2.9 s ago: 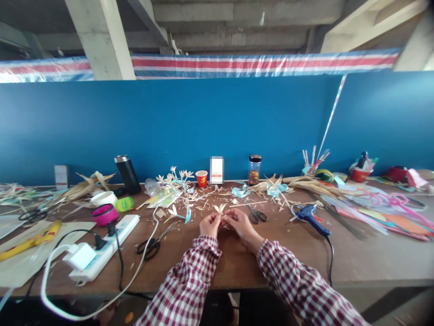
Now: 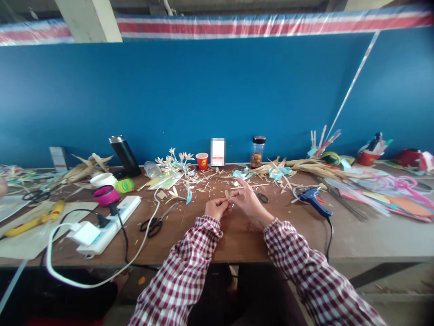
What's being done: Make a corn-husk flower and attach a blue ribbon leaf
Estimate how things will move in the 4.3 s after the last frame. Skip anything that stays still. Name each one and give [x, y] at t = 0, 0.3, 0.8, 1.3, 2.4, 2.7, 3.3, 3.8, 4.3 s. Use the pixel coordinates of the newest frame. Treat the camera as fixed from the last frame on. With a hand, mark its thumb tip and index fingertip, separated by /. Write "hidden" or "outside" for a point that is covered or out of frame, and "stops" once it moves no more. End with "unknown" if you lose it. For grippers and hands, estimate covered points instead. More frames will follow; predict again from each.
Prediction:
right hand: [232, 198]/[231, 198] [232, 198]/[231, 199] [233, 198]/[232, 199] [238, 190]/[237, 189] [227, 199]/[227, 200] [231, 196]/[226, 198] stops

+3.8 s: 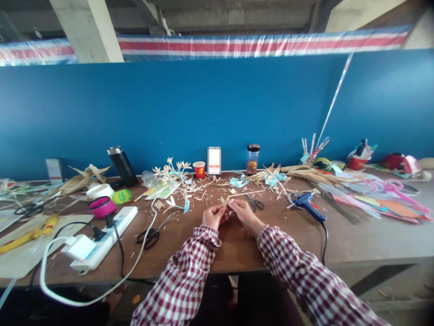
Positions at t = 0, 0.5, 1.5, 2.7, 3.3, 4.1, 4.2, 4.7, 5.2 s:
small corn-husk flower: [224, 203] [224, 204] [224, 203] [223, 203] [222, 203] [202, 199] [198, 200] [192, 203] [192, 203]
left hand: [228, 205]/[226, 206] [227, 205]/[225, 207] [228, 207]/[227, 207] [226, 206]/[224, 206] [225, 206]/[222, 206] [204, 202]/[202, 202] [198, 204]/[197, 203] [194, 208]/[193, 207] [196, 207]/[194, 207]
right hand: [228, 201]/[224, 207] [227, 203]/[224, 208] [225, 204]/[225, 209] [225, 204]/[225, 207] [225, 204]/[226, 206] [243, 197]/[242, 199] [241, 200]/[239, 201] [210, 216]/[207, 213] [221, 209]/[216, 207]

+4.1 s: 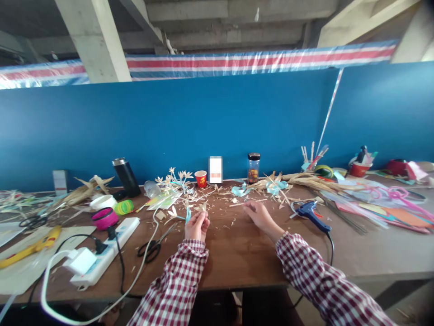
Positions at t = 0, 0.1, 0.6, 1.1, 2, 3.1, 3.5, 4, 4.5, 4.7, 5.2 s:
small corn-husk flower: [204, 209] [200, 210] [194, 214] [194, 214] [188, 246] [174, 241] [205, 233] [220, 217] [222, 222] stops
left hand: [205, 212]/[204, 212] [200, 214]/[199, 214] [196, 218]/[195, 218] [198, 218]/[196, 217] [193, 249]/[190, 252] [178, 248]/[175, 247] [210, 239]/[206, 239] [224, 219]/[220, 220] [226, 224]/[224, 227] stops
right hand: [245, 207]/[244, 209] [243, 210]/[241, 210] [212, 227]/[209, 224] [223, 219]/[218, 217] [203, 244]/[195, 229] [259, 216]/[255, 212] [244, 221]/[240, 218] [243, 223]/[241, 217] [257, 247]/[254, 248] [268, 257]/[267, 261] [263, 267]/[259, 269]

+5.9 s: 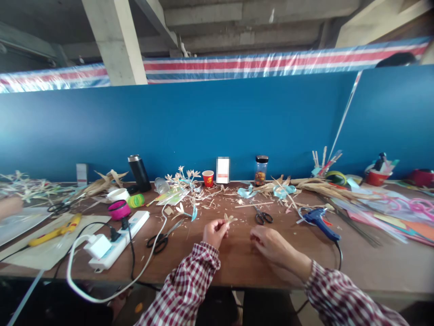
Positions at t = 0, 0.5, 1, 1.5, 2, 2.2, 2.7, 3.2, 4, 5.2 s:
small corn-husk flower: [228, 220] [220, 216] [218, 214] [219, 213] [226, 211] [226, 212] [223, 209] stops
left hand: [230, 223]/[229, 223] [223, 218]/[222, 220] [221, 217]/[219, 220] [223, 216]/[220, 218] [230, 211]/[229, 215] [230, 213]/[229, 215] [226, 210]/[224, 213] [223, 210]/[223, 212] [225, 210]/[226, 213] [221, 210]/[223, 212]
right hand: [256, 239]/[253, 242] [240, 217]/[237, 219] [242, 216]/[238, 218] [236, 215]/[235, 219] [244, 211]/[241, 211] [245, 213]/[239, 210] [233, 223]/[235, 210] [232, 225]/[229, 223] stops

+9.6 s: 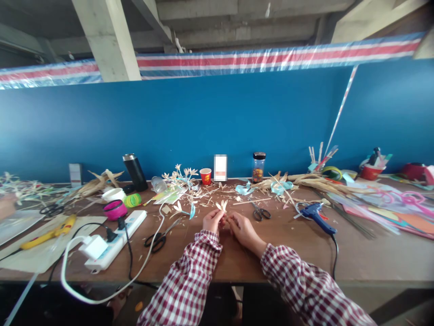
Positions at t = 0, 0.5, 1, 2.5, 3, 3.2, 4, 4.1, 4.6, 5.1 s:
right hand: [230, 219]/[229, 225] [230, 218]/[229, 223] [230, 219]/[227, 220] [231, 219]/[227, 218] [229, 218]/[227, 216] [229, 218]/[228, 216] [229, 218]/[228, 218] stops

